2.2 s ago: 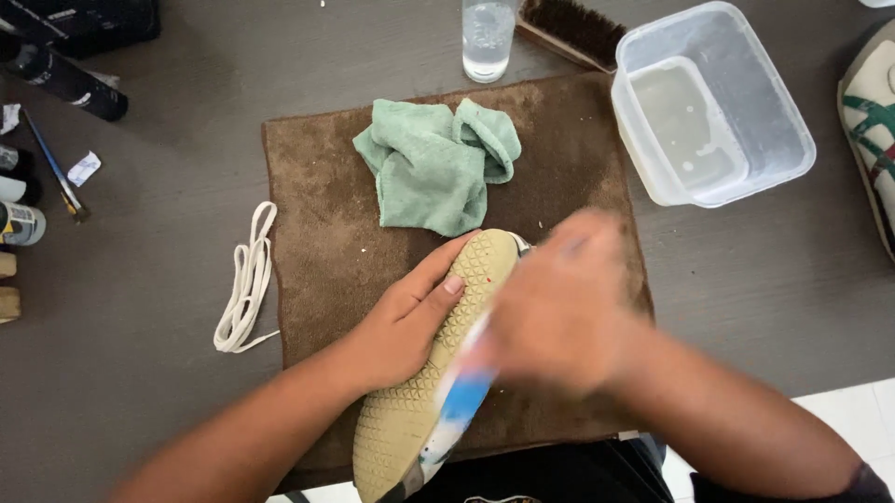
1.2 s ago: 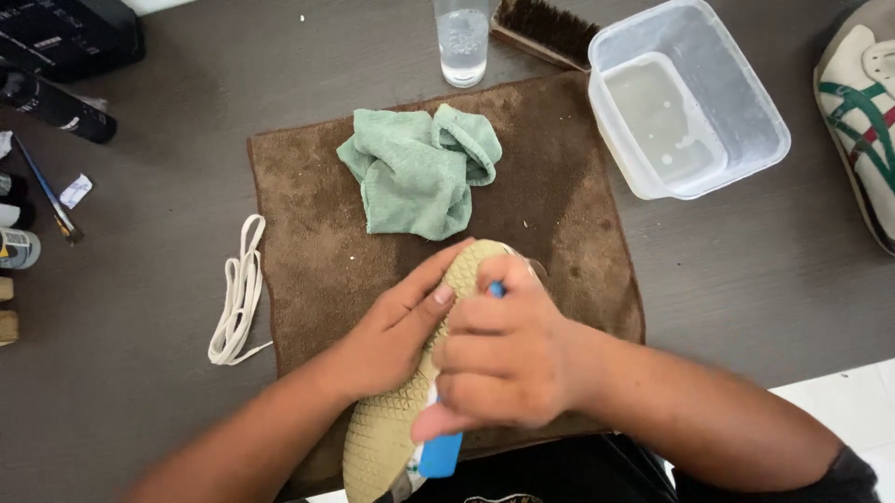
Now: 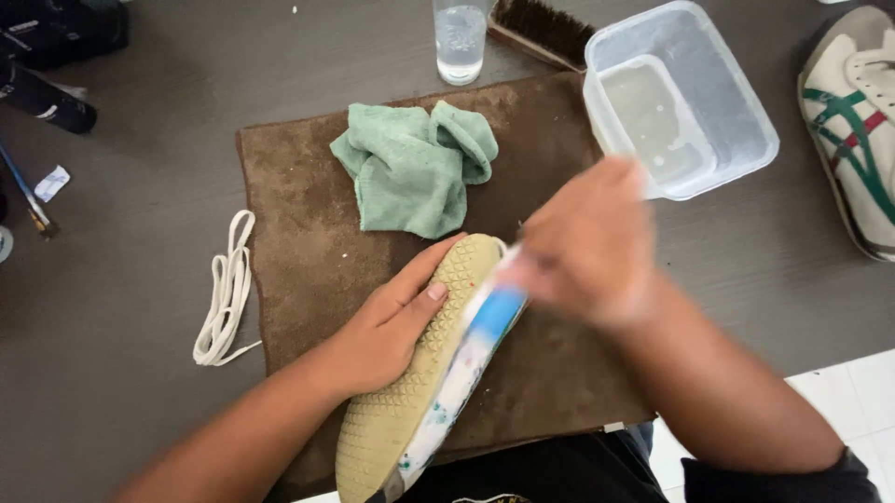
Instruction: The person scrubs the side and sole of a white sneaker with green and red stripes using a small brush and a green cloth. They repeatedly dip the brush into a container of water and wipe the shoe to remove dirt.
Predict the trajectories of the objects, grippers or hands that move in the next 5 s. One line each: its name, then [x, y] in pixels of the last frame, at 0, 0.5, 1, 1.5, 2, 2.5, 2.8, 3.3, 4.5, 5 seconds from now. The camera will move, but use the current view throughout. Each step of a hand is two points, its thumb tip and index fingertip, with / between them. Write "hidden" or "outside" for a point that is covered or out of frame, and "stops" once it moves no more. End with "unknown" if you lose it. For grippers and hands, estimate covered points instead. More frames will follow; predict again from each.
white sneaker with green and red stripes: [428, 369] [422, 367] [419, 368] [417, 367] [428, 340] [419, 322] [420, 324] [423, 339] [406, 355] [413, 352]
small blue and red scrub brush: [509, 293] [476, 349] [452, 402] [437, 444] [560, 221] [555, 159] [537, 171] [516, 164] [448, 185] [448, 185]
green cloth: [414, 165] [414, 165] [414, 165] [414, 165] [414, 165] [414, 165] [414, 165] [414, 165] [401, 203] [409, 197]
left hand: [443, 286]/[463, 238] [439, 286]/[459, 239] [442, 287]/[462, 239] [446, 284]/[469, 237] [406, 255]/[430, 220] [401, 251]/[428, 217] [405, 252]/[438, 222] [410, 264]/[442, 229] [411, 270]/[454, 236] [416, 271]/[451, 233]
right hand: [498, 280]/[544, 257] [451, 332]/[527, 280] [435, 400]/[470, 368] [405, 439]/[441, 401] [581, 164]/[556, 202] [556, 177]/[569, 165] [537, 190]/[556, 175] [501, 187]/[505, 163] [450, 248]/[457, 241] [503, 228]/[477, 224]

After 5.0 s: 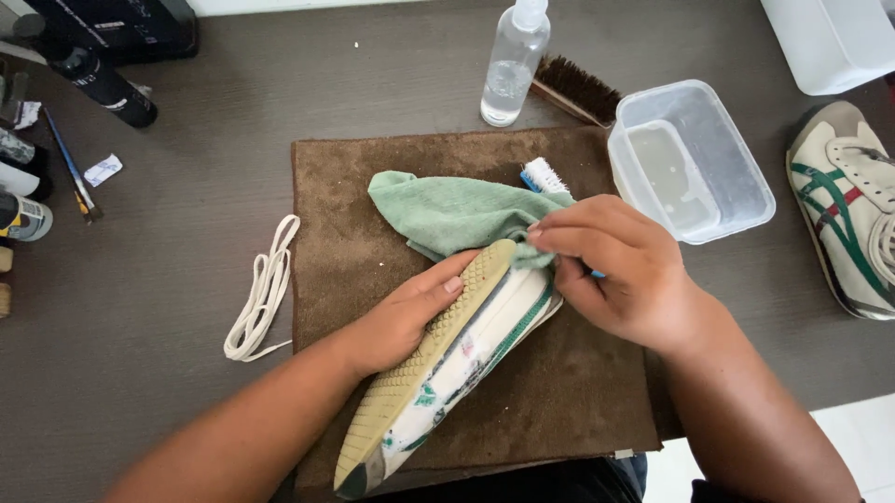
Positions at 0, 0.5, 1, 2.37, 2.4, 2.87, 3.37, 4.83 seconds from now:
white sneaker with green and red stripes: [447, 361] [448, 362] [442, 365] [410, 396] [407, 396] [432, 378] [439, 338] [406, 285]
green cloth: [468, 215] [462, 212] [466, 212] [480, 283] [481, 282] [483, 250] [516, 219] hidden
left hand: [461, 283]/[489, 253] [463, 281]/[497, 253] [467, 283]/[494, 256] [457, 280]/[485, 269] [456, 280]/[485, 268] [462, 277]/[487, 257] [444, 261]/[488, 236] [372, 225]/[439, 241]
right hand: [558, 247]/[537, 242] [561, 244]/[529, 264] [502, 314]/[487, 326] [400, 485]/[409, 475] [404, 485]/[416, 476] [503, 386]/[506, 377] [618, 236]/[588, 228] unknown

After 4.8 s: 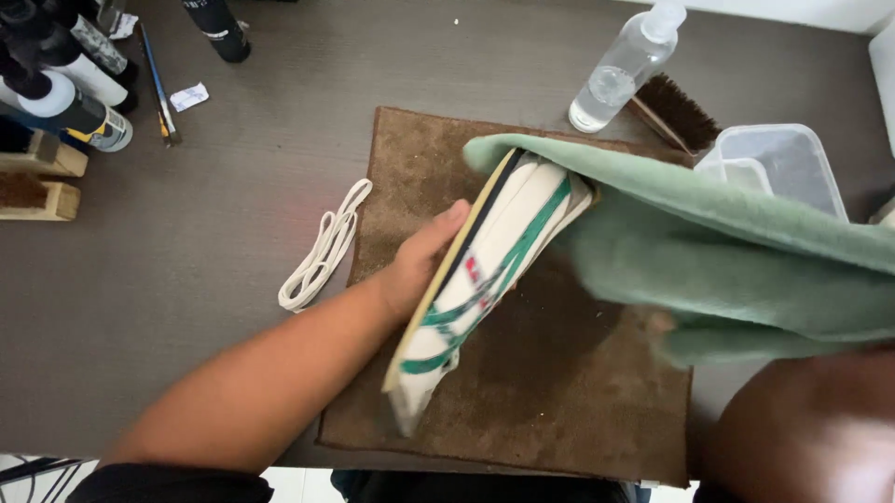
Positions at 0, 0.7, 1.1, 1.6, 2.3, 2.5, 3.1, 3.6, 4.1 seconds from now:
white sneaker with green and red stripes: [482, 272] [483, 259] [484, 267] [485, 268] [479, 270] [468, 266] [477, 269] [496, 320] [529, 364]
small blue and red scrub brush: [652, 226] [652, 226] [652, 226] [652, 226] [652, 226] [652, 226] [652, 226] [648, 234] [690, 236]
green cloth: hidden [578, 249] [580, 269] [584, 302] [563, 293] [581, 212] [558, 204] stops
left hand: [464, 207]/[522, 236] [466, 192]/[486, 186] [467, 194]/[485, 185] [469, 193]/[488, 186] [440, 195]/[505, 204] [424, 192]/[508, 216] [441, 194]/[511, 230] [490, 255]/[542, 281] [550, 320]/[584, 294]

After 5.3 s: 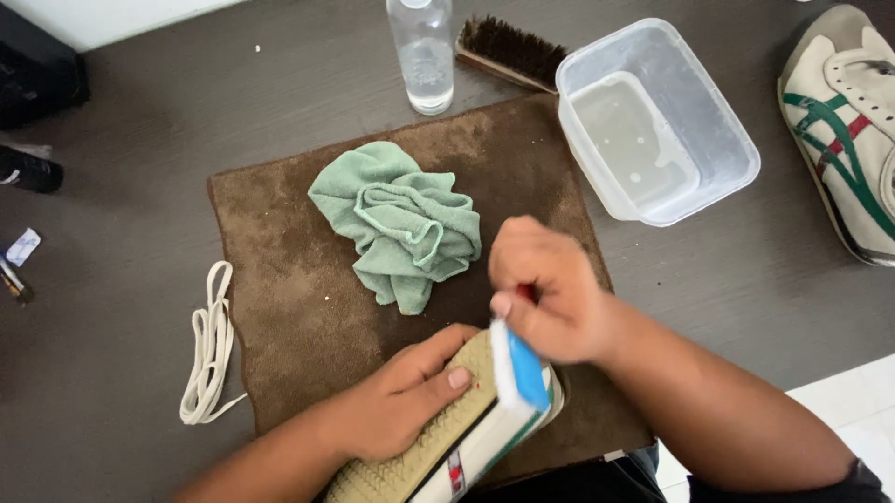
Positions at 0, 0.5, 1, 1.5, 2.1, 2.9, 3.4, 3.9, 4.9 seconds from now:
white sneaker with green and red stripes: [450, 430] [455, 423] [456, 423] [452, 432] [440, 430] [427, 440] [428, 437] [450, 438] [442, 445]
small blue and red scrub brush: [519, 335] [532, 292] [523, 318] [527, 366] [522, 358] [480, 441] [494, 421] [527, 312] [526, 374]
left hand: [468, 371]/[495, 361] [464, 370]/[496, 345] [464, 376]/[499, 352] [467, 380]/[493, 366] [462, 369]/[493, 354] [458, 360]/[486, 350] [459, 362]/[486, 344] [465, 376]/[498, 350] [467, 393]/[493, 374]
right hand: [497, 290]/[520, 302] [513, 258]/[542, 271] [500, 275]/[522, 282] [501, 321]/[521, 318] [504, 300]/[531, 304] [490, 357]/[515, 363] [491, 357]/[515, 358] [495, 272]/[534, 282] [487, 321]/[520, 325]

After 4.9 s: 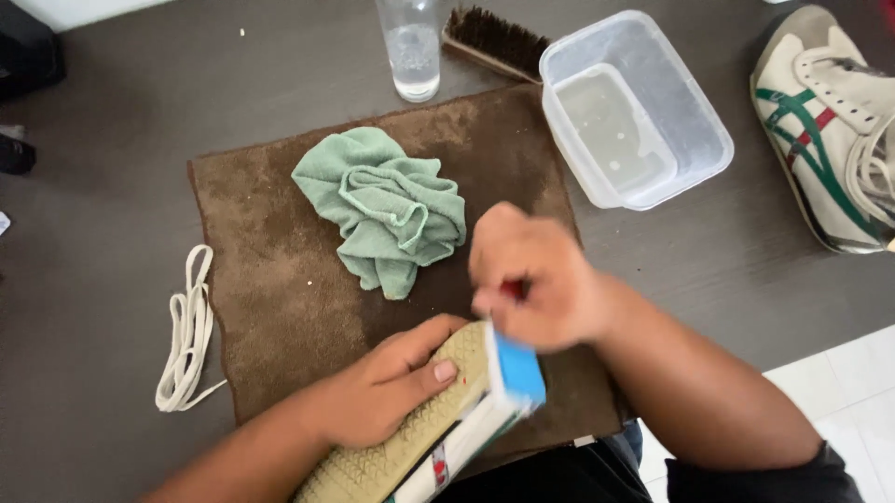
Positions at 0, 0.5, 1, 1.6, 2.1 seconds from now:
small blue and red scrub brush: [512, 342] [506, 281] [508, 343] [512, 283] [513, 364]
right hand: [473, 294]/[505, 300] [480, 250]/[511, 260] [472, 285]/[502, 298] [487, 252]/[512, 262] [485, 301]/[505, 312]

